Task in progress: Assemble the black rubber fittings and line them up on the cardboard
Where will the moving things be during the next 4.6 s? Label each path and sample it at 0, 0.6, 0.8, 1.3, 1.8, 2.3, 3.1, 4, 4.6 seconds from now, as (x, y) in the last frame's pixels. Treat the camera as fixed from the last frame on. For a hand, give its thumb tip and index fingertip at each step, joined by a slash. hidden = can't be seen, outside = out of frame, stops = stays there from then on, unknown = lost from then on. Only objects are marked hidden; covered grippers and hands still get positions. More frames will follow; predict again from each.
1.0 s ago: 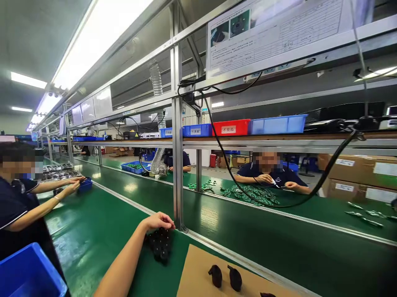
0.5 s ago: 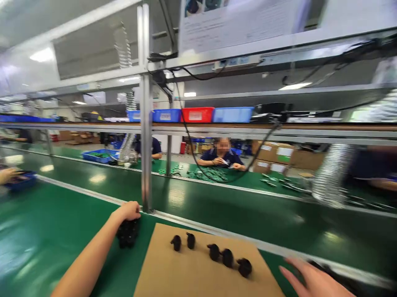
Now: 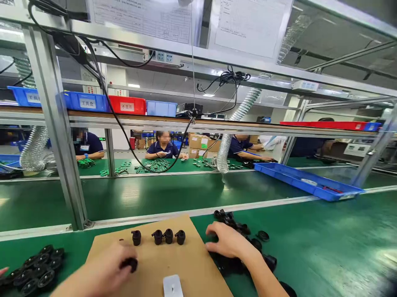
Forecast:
black cylindrical fitting body: (130, 264) (154, 269) (153, 269) (151, 264) (155, 268) (153, 267) (153, 268) (153, 269) (154, 272)
black rubber fitting cap: hidden (199, 250) (187, 260) (184, 257) (177, 251) (164, 261) (163, 266) (161, 270) (162, 271)
left hand: (123, 266)/(130, 274) (153, 283)/(158, 257) (153, 284)/(157, 267) (155, 275)/(154, 263) (161, 279)/(158, 257) (159, 275)/(159, 258) (157, 277)/(157, 256) (157, 281)/(157, 259) (161, 286)/(161, 263)
right hand: (211, 248)/(208, 237) (204, 259)/(194, 251) (193, 273)/(183, 264) (188, 266)/(182, 259) (177, 259)/(173, 252) (167, 271)/(164, 260) (166, 272)/(159, 266) (170, 270)/(157, 268) (163, 270)/(167, 276)

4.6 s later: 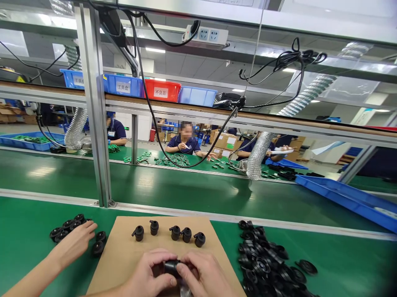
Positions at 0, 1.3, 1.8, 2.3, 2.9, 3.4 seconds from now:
black cylindrical fitting body: (171, 267) (171, 268) (172, 271) (173, 259) (175, 256) hidden
black rubber fitting cap: (179, 269) (179, 266) (179, 271) (182, 263) (184, 260) hidden
left hand: (177, 285)/(178, 260) (175, 281)/(180, 259) (179, 285)/(180, 262) (173, 272)/(175, 249) (169, 265)/(172, 244) (164, 256)/(172, 237)
right hand: (180, 268)/(183, 275) (178, 259)/(186, 280) (182, 263)/(188, 280) (186, 268)/(178, 259) (187, 265)/(180, 257) unknown

